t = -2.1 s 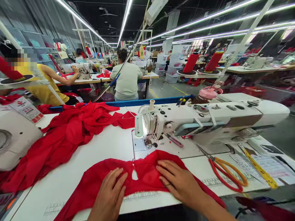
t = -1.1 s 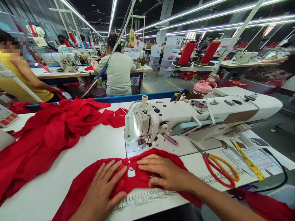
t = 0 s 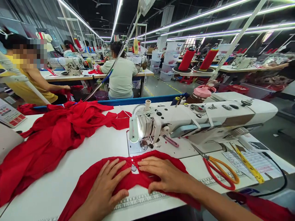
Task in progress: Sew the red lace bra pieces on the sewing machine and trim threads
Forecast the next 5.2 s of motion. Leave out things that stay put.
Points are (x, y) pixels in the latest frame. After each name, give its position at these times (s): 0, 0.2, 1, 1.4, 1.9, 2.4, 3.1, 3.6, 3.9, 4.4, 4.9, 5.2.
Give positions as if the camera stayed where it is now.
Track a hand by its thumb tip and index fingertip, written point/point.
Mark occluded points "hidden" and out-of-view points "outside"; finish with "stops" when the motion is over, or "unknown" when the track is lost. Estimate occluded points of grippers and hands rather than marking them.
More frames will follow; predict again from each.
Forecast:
red lace bra piece: (136, 178) (135, 178) (137, 175) (136, 173) (137, 174) (137, 173) (136, 173) (121, 195) (129, 188) (122, 182) (124, 183) (124, 190)
thin metal awl: hidden hidden hidden hidden hidden hidden hidden (169, 168) (163, 171) (154, 172) (144, 173) (146, 174)
left hand: (125, 187)/(130, 168) (124, 182)/(129, 167) (125, 183)/(129, 162) (124, 181)/(127, 160) (122, 181)/(127, 162) (116, 192)/(122, 182) (113, 215)/(114, 187) (71, 163)/(90, 157) (125, 179)/(127, 175) (126, 178)/(128, 174) (122, 179)/(127, 178) (121, 182)/(126, 185)
right hand: (147, 193)/(138, 169) (148, 194)/(138, 169) (151, 187)/(139, 165) (150, 186)/(140, 164) (154, 191)/(145, 170) (163, 180)/(151, 177) (169, 201)/(163, 181) (161, 178)/(155, 178) (158, 170)/(152, 166) (144, 174)/(140, 179) (142, 174)/(134, 174) (138, 178)/(138, 184)

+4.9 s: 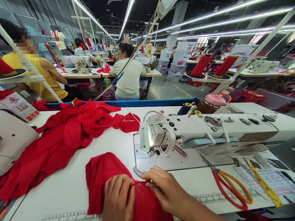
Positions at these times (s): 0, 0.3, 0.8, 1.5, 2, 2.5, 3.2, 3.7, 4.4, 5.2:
red lace bra piece: (131, 190) (131, 197) (113, 186) (115, 165) (114, 163) (109, 166) stops
thin metal awl: (151, 182) (154, 183) hidden hidden hidden (133, 170) (132, 170) (132, 171) (132, 173) hidden
left hand: (130, 185)/(133, 184) (129, 188)/(133, 192) (109, 176)/(113, 180) (139, 171)/(142, 170) (129, 164)/(130, 165) (126, 171)/(129, 171) (128, 173)/(129, 173) (130, 172)/(129, 176) stops
right hand: (149, 182)/(141, 182) (145, 186)/(145, 193) (122, 171)/(117, 170) (155, 163)/(147, 161) (139, 165)/(142, 177) (137, 170)/(140, 181) (136, 171)/(141, 182) stops

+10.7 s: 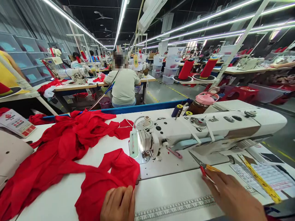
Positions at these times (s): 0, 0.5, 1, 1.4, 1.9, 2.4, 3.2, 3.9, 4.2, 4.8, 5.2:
red lace bra piece: hidden (116, 186) (111, 185) (114, 182) (121, 183) (125, 181) (109, 173) (110, 175) (111, 173) stops
thin metal awl: (212, 182) (138, 176) (144, 175) (149, 175) hidden hidden hidden (153, 174) (156, 191) stops
right hand: (200, 179)/(199, 178) (129, 180)/(131, 184) unknown

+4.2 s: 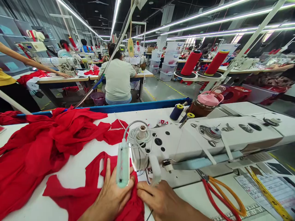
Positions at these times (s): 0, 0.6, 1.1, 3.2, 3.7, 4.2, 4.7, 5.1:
red lace bra piece: (94, 193) (97, 195) (96, 194) (95, 187) (93, 186) (93, 178) (89, 198) (83, 203)
thin metal awl: (150, 215) (148, 214) (148, 213) (145, 204) (146, 203) (146, 196) (148, 191) (151, 194)
left hand: (128, 184)/(135, 179) (129, 184)/(135, 178) (129, 184)/(135, 177) (125, 180)/(137, 173) (127, 186)/(134, 174) (122, 175)/(131, 172) (111, 201)/(126, 194) (120, 210)/(124, 199)
right hand: (152, 201)/(139, 197) (153, 201)/(138, 188) (153, 200)/(138, 186) (152, 192)/(148, 193) (152, 189)/(146, 188) (155, 185)/(147, 184) (157, 183)/(146, 179) (160, 180)/(151, 175)

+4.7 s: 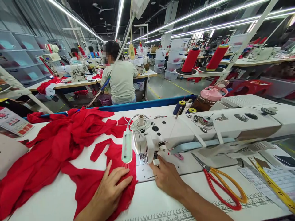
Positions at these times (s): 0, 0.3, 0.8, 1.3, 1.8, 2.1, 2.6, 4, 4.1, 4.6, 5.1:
red lace bra piece: (101, 178) (97, 180) (100, 184) (97, 187) (93, 190) (95, 189) (104, 192) (107, 203) (105, 201) (121, 200) (138, 200)
scissors with red and orange handles: (218, 177) (218, 177) (217, 176) (190, 189) (149, 210) (142, 208) (171, 217) (215, 183) stops
thin metal awl: (152, 177) (154, 178) (220, 186) hidden hidden hidden hidden outside outside outside outside
left hand: (120, 183)/(132, 178) (127, 188)/(130, 180) (121, 193)/(125, 185) (118, 189)/(119, 190) (116, 200)/(117, 203) (118, 201)/(118, 204) (135, 210)/(137, 202) outside outside/(131, 220) unknown
right hand: (160, 171)/(150, 168) (162, 168)/(154, 164) (219, 185)/(214, 176) unknown

